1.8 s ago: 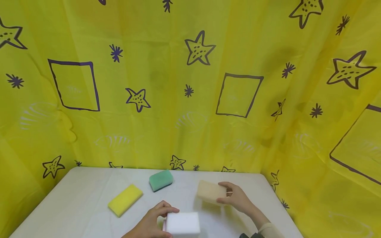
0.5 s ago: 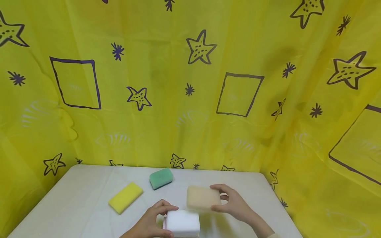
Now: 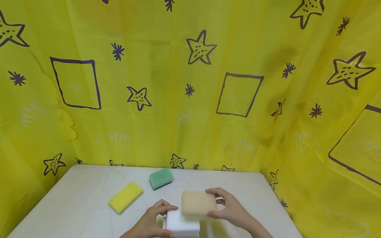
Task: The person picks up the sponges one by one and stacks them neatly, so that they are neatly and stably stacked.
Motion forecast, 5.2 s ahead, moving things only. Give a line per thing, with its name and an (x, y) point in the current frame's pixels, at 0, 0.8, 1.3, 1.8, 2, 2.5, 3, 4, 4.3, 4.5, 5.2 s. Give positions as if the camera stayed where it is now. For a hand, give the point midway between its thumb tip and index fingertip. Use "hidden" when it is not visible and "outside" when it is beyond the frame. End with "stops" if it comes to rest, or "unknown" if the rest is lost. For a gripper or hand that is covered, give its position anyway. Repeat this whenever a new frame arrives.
beige sponge: (199, 204) (190, 214) (186, 215) (184, 217) stops
left hand: (178, 222) (177, 223) (178, 224) (177, 224) (177, 222) (177, 222) (177, 222) (160, 196) (155, 187) (154, 181) (158, 178)
right hand: (209, 203) (200, 211) (195, 212) stops

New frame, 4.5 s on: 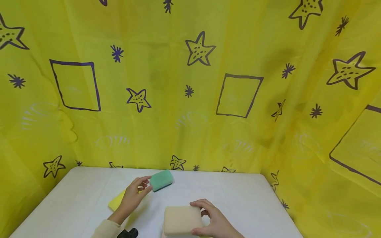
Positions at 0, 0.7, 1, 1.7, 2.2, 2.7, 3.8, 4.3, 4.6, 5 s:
left hand: (154, 183) (158, 179) (159, 178) (158, 181) (159, 181) (159, 183) (160, 182) (161, 182) (163, 183) (163, 185)

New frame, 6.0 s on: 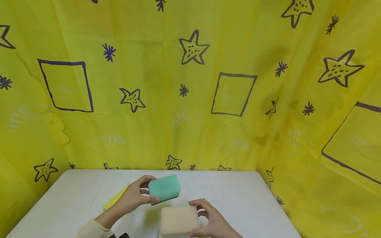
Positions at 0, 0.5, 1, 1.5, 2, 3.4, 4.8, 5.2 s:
beige sponge: (180, 221) (180, 220) (180, 222) (179, 227) (180, 230) (180, 233) stops
green sponge: (164, 189) (168, 194) (172, 200) (178, 207) (180, 211) (181, 214) stops
left hand: (159, 190) (161, 194) (165, 199) (170, 204) (174, 208) (176, 212) (170, 208) (148, 195)

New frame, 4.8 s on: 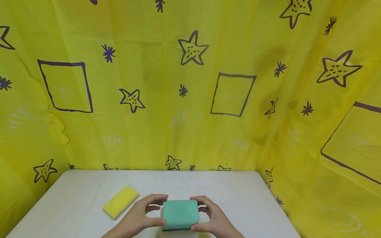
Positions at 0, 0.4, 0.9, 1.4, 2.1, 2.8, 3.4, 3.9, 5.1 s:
yellow sponge: (121, 202) (121, 202) (121, 202) (121, 202) (120, 202) (122, 201) (129, 198) (138, 195) (153, 195)
left hand: (169, 208) (147, 196) (120, 195) (117, 203) (118, 207) (119, 206) (126, 203) (134, 199) (146, 195)

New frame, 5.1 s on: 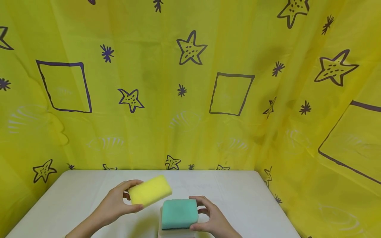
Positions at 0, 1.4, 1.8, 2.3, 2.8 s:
green sponge: (180, 214) (181, 220) (180, 224) stops
yellow sponge: (150, 192) (171, 203) (176, 205) (181, 207) (181, 207)
left hand: (146, 195) (166, 204) (171, 206) (176, 207) (177, 208)

